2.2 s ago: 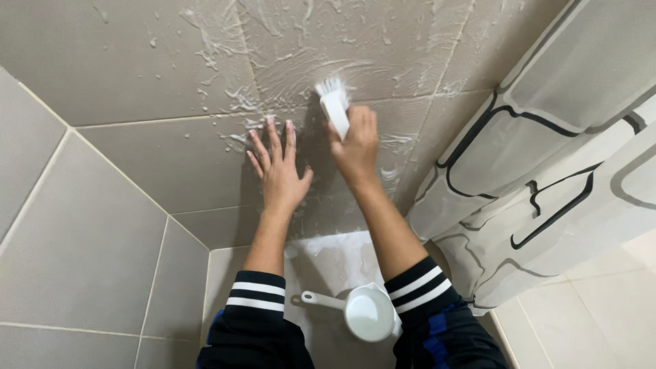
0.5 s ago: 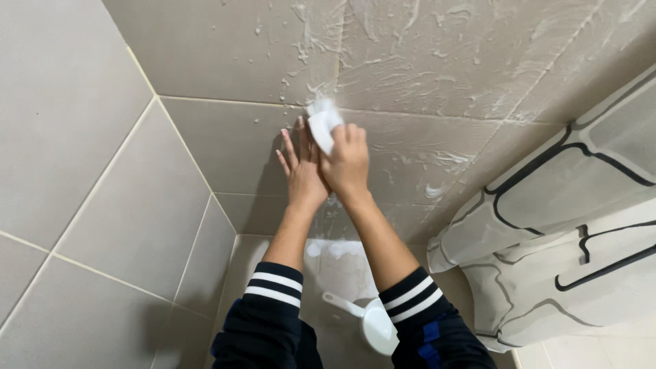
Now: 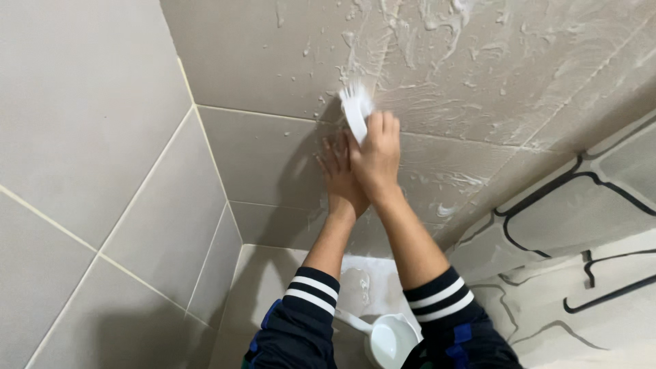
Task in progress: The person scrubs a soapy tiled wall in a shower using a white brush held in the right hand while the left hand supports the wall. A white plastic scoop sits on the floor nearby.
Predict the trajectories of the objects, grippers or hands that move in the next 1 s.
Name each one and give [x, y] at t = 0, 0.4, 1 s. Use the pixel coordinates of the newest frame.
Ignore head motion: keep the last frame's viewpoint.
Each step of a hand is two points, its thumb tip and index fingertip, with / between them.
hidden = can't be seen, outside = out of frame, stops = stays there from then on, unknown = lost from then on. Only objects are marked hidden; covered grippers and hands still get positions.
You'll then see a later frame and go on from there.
white scrub brush: [356, 113] [364, 92] outside
left hand: [377, 179]/[358, 136] [381, 170]/[361, 127] [394, 157]/[372, 106]
right hand: [356, 133]/[372, 126] [365, 114]/[383, 102] [417, 18]/outside

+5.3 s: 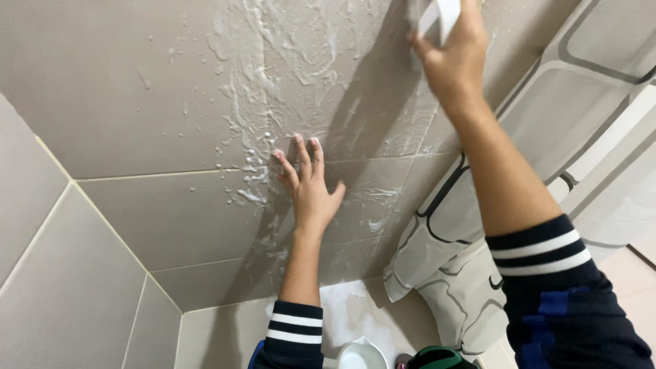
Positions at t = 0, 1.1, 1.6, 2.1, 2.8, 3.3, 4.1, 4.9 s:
white scrub brush: [435, 16] hidden [507, 26] [457, 52] [462, 106] [424, 152] [413, 171] [393, 168]
left hand: [344, 189]/[316, 144] [342, 188]/[316, 145] [343, 189]/[317, 145] [342, 190]/[317, 145] [339, 193]/[318, 146] [337, 193]/[319, 147] [329, 212]/[314, 166] [325, 220]/[310, 180]

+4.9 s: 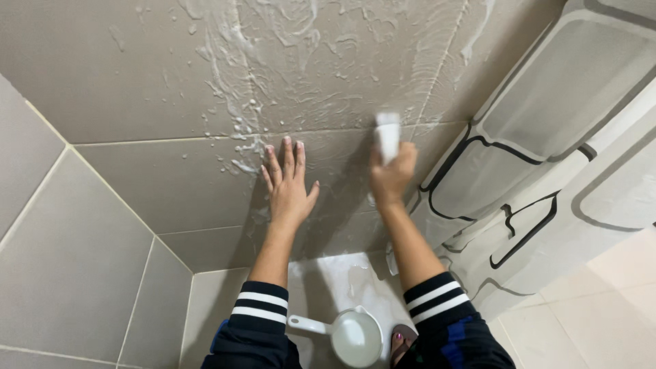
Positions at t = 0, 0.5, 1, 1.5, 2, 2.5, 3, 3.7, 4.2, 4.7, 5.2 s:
white scrub brush: [387, 138] [372, 141] [367, 150] [346, 151] [398, 142] [402, 128] [365, 125] [324, 145] [297, 148] [265, 147] [256, 126]
left hand: [317, 192]/[302, 150] [317, 191]/[302, 150] [315, 194]/[299, 153] [312, 195]/[296, 155] [312, 195]/[296, 154] [313, 196]/[295, 155] [315, 202]/[301, 160] [301, 204]/[281, 159] [290, 208]/[264, 164] [289, 203]/[257, 165] [283, 206]/[247, 164]
right hand: [375, 147]/[396, 144] [364, 150]/[382, 147] [363, 156]/[377, 155] [348, 161]/[360, 154] [387, 149]/[408, 149] [386, 140]/[407, 138] [352, 141]/[372, 134] [322, 158]/[335, 151] [297, 162]/[309, 155] [273, 167]/[279, 159] [266, 149]/[271, 141]

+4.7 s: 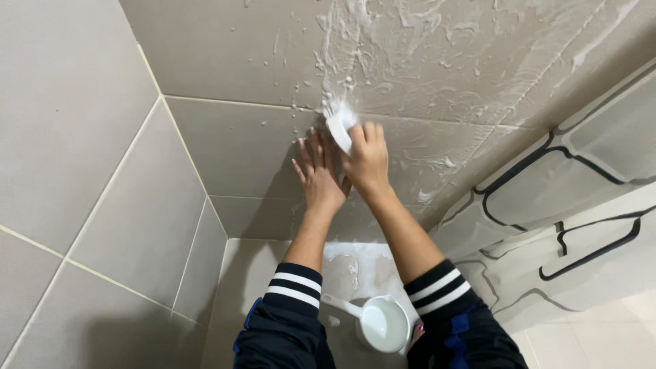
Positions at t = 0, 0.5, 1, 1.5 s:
white scrub brush: [341, 124] [340, 102] [382, 45] [396, 40]
left hand: [351, 184]/[327, 142] [345, 185]/[319, 139] [358, 181]/[339, 133] [364, 162]/[343, 113]
right hand: [344, 145]/[355, 138] [344, 126]/[353, 119] [373, 82]/[389, 70] [383, 72]/[403, 66]

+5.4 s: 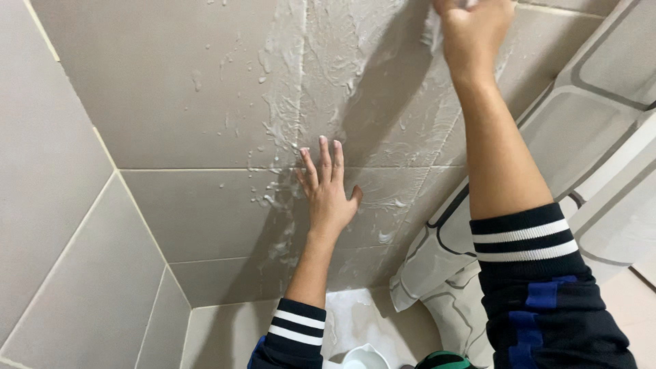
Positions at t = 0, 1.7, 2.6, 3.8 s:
white scrub brush: hidden hidden [526, 64] [456, 154]
left hand: [359, 194]/[337, 146] [353, 186]/[333, 142] [352, 189]/[336, 145] [347, 203]/[341, 159]

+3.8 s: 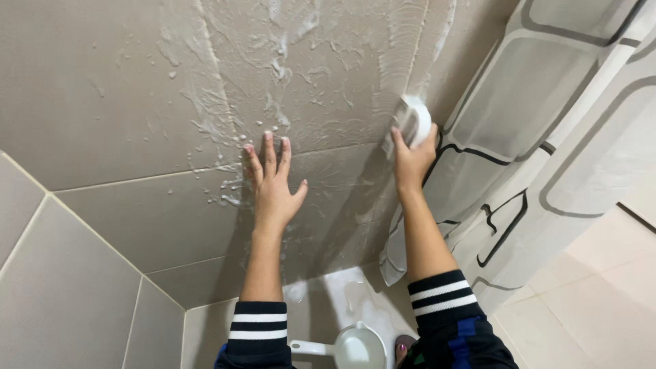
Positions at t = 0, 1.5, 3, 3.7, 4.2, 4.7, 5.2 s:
white scrub brush: [410, 123] [325, 146] [394, 31] [355, 65] [351, 5] outside outside
left hand: [305, 191]/[288, 146] [303, 200]/[287, 154] [295, 171]/[262, 128] stops
right hand: [389, 132]/[414, 128] [327, 161]/[343, 153] [368, 54]/[399, 26] [349, 89]/[367, 68] [345, 25]/outside unknown

